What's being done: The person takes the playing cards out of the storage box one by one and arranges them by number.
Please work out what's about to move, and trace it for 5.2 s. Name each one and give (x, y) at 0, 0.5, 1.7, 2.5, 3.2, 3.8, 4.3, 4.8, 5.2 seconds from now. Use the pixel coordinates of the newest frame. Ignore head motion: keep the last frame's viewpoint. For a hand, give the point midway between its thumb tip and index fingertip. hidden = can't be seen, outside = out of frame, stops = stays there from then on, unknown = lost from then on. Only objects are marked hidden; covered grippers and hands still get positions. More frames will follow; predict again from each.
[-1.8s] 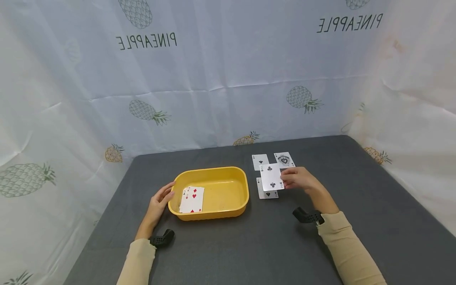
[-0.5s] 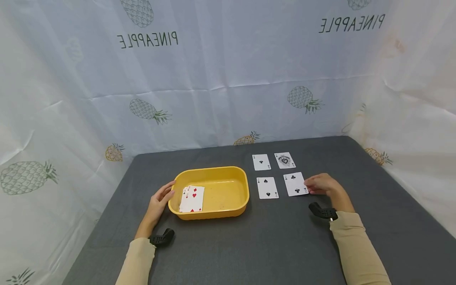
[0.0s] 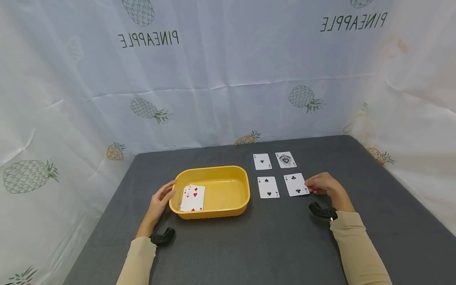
right hand: (306, 187) (308, 186) (254, 186) (218, 199) (203, 204) (198, 204) (202, 204) (197, 200) (196, 199)

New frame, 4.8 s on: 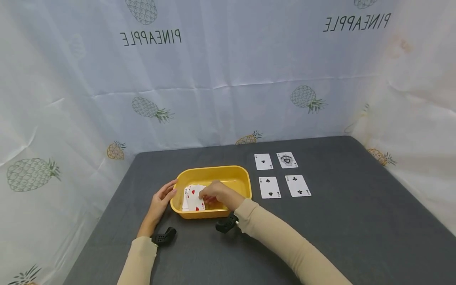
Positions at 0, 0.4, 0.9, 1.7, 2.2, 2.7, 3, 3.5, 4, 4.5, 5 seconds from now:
two of hearts playing card: (197, 199) (197, 197) (203, 193) (225, 184) (242, 181) (255, 177) (263, 175) (276, 172) (294, 170) (316, 175) (327, 180)
right hand: (199, 200) (198, 199) (208, 194) (232, 185) (249, 180) (264, 178) (272, 174) (285, 171) (303, 170) (323, 173) (336, 179)

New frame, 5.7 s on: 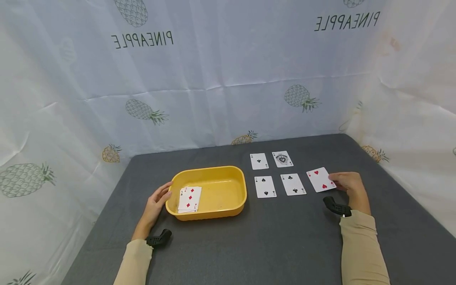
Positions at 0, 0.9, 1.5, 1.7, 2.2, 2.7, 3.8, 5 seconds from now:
right hand: (331, 180) (329, 173) (287, 170) (277, 173) (229, 189) (207, 199) (195, 200) (191, 199)

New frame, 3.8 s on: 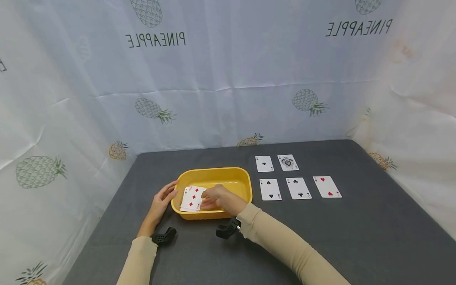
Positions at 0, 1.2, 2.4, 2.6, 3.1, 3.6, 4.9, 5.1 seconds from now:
three of diamonds playing card: (194, 197) (192, 195) (212, 188) (221, 188) (256, 197) (274, 214) (280, 225) (280, 225)
right hand: (201, 199) (197, 198) (220, 191) (229, 190) (264, 203) (284, 221) (290, 232) (291, 232)

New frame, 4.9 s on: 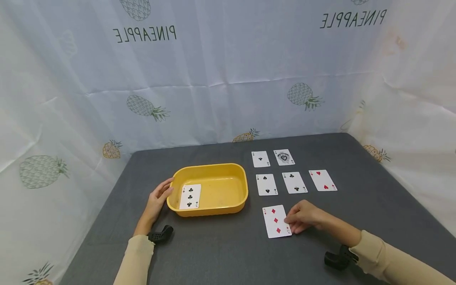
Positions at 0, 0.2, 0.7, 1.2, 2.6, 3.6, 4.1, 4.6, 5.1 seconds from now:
three of clubs playing card: (190, 197) (190, 197) (190, 197) (190, 197) (190, 197) (188, 196) (191, 195) (192, 193) (198, 189)
right hand: (287, 227) (288, 228) (266, 212) (224, 200) (197, 197) (193, 197) (195, 196) (197, 195) (205, 193)

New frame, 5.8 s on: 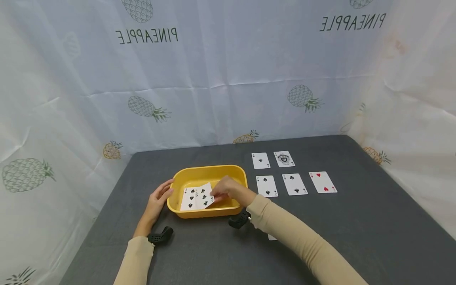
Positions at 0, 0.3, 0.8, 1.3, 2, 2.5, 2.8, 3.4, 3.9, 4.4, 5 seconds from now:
three of clubs playing card: (204, 196) (207, 195) (214, 186) (236, 181) (272, 197) (293, 208) (303, 213) (310, 219) (309, 224) stops
right hand: (210, 198) (211, 196) (221, 189) (246, 184) (281, 201) (304, 213) (313, 218) (322, 225) (325, 222) (296, 204) (238, 192)

